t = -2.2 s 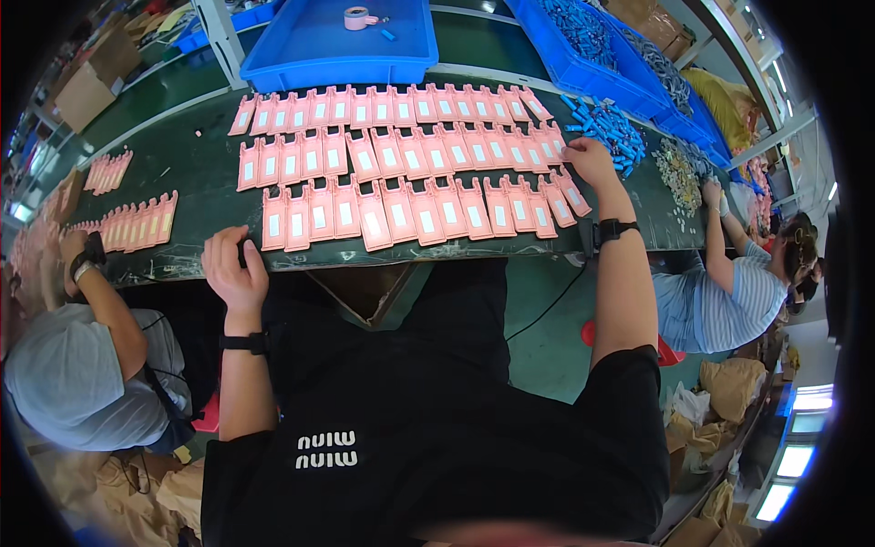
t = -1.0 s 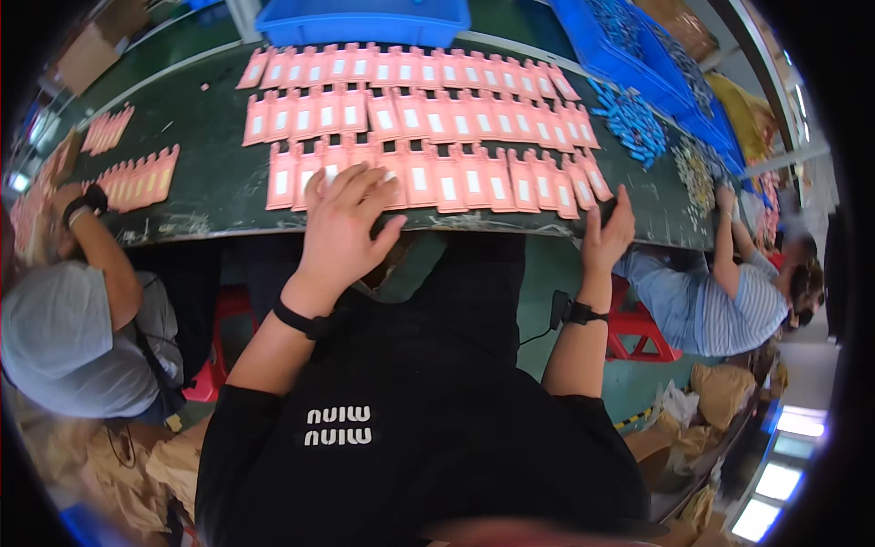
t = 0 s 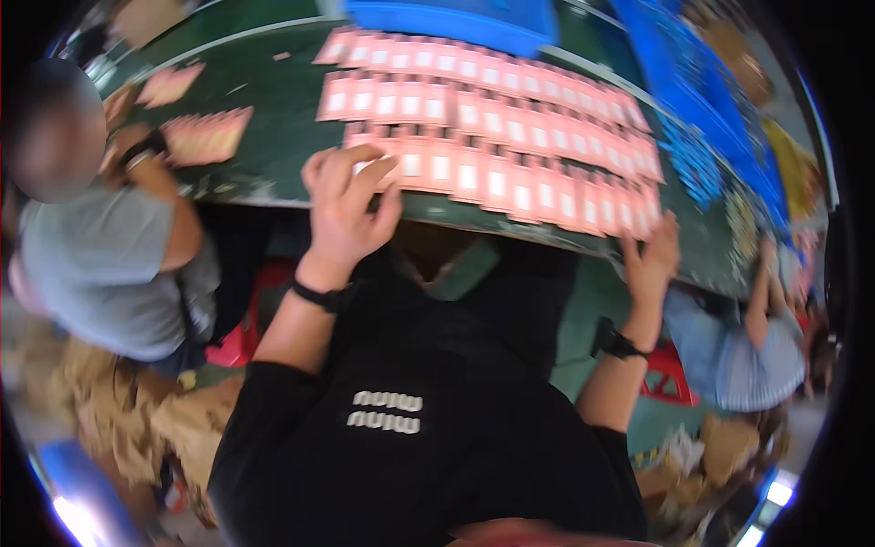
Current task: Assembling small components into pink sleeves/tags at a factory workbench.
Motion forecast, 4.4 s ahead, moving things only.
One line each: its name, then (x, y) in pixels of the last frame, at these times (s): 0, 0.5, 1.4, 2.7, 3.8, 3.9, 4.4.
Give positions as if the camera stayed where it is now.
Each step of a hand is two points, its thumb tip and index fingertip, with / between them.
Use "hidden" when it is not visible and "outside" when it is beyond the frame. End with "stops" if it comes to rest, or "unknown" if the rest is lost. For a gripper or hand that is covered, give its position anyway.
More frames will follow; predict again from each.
pink plastic sleeve with white label: (360, 156) (360, 157) (298, 153) hidden (321, 158) stops
left hand: (390, 187)/(391, 161) (382, 172)/(331, 125) (299, 178)/(301, 174) (286, 151)/(284, 139) (428, 233)/(433, 212) (427, 235)/(430, 216) (422, 223)/(419, 202)
right hand: (623, 232)/(669, 213) (636, 226)/(671, 214) (635, 228)/(672, 223) (281, 185)/(285, 99) (357, 216)/(340, 159) (379, 214)/(366, 164) (671, 223)/(678, 215)

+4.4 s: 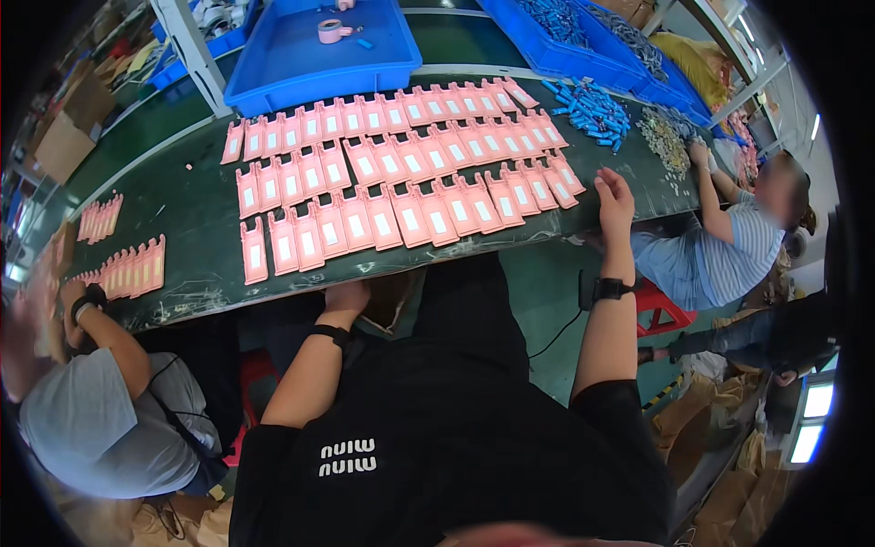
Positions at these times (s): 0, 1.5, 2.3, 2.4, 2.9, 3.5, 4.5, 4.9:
row of pink labelled sleeves: (436, 217) (436, 217) (412, 217) stops
left hand: (369, 273)/(360, 255) (379, 329)/(390, 328) (250, 246)/(233, 234) (252, 248)/(235, 237) (259, 248)/(242, 233) (258, 253)/(250, 241) (259, 254)/(249, 249) (257, 254)/(248, 248)
right hand: (596, 177)/(600, 167) (570, 125)/(570, 111) (569, 172)/(581, 162) (567, 173)/(579, 162) (573, 173)/(579, 166) (573, 174)/(575, 171) stops

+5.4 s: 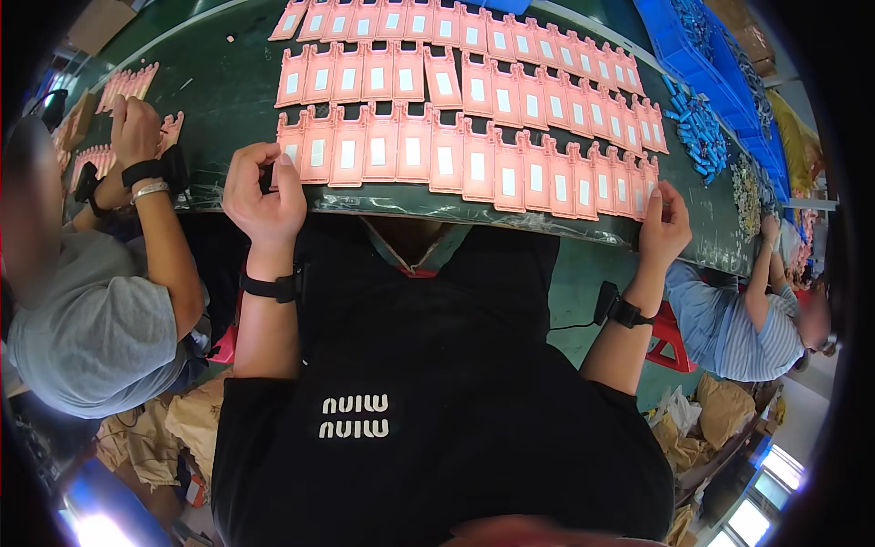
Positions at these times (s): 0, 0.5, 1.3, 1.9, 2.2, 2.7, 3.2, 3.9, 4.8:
row of pink labelled sleeves: (479, 164) (480, 163) (449, 157) (449, 157) (448, 157) (448, 157) (444, 158) (480, 165) (480, 165)
left hand: (280, 156)/(276, 151) (281, 167)/(279, 160) (291, 167)/(282, 154) (294, 164)/(285, 152) (287, 165)/(282, 155) (286, 166)/(281, 157) (291, 160)/(285, 151) (363, 149)/(368, 139) (370, 150)/(378, 130)

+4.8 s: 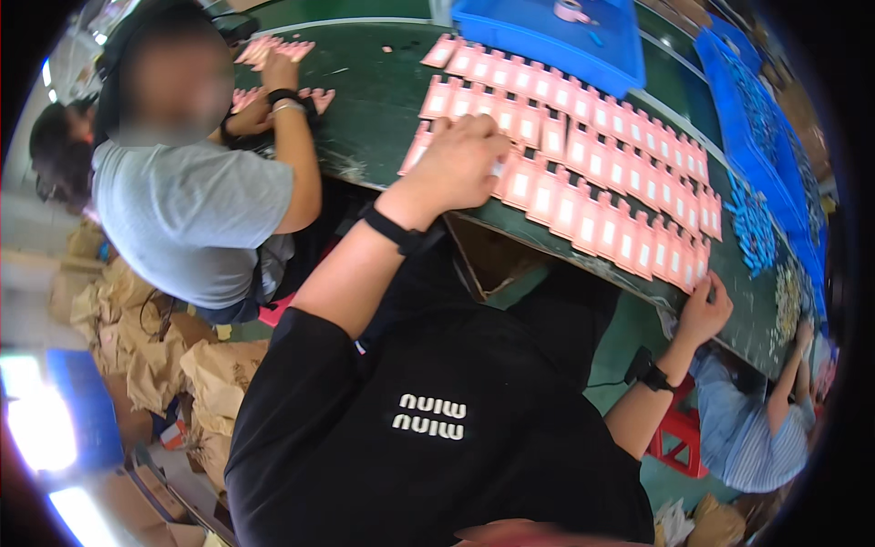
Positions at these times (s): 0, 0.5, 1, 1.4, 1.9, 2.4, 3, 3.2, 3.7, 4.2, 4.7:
left hand: (486, 177)/(497, 162) (486, 180)/(508, 162) (495, 177)/(503, 170) (414, 358)/(448, 379) (443, 438)/(473, 454) (425, 477)/(461, 485) (429, 486)/(470, 489) (404, 470)/(451, 475) (458, 481)/(501, 475) (473, 471)/(517, 462) (462, 475)/(515, 461)

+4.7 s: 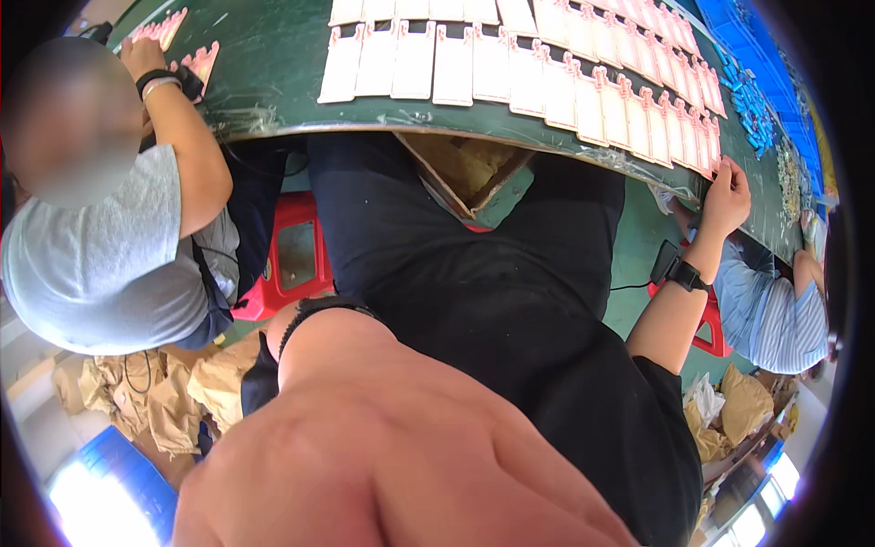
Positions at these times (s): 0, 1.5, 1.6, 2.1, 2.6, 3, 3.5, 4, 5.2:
right hand: (725, 160)/(724, 158) (723, 166)/(722, 164) (725, 163)/(724, 161) (719, 168)/(718, 165) (712, 166)/(713, 164) (707, 163)/(712, 157) (610, 192)/(597, 174) unknown

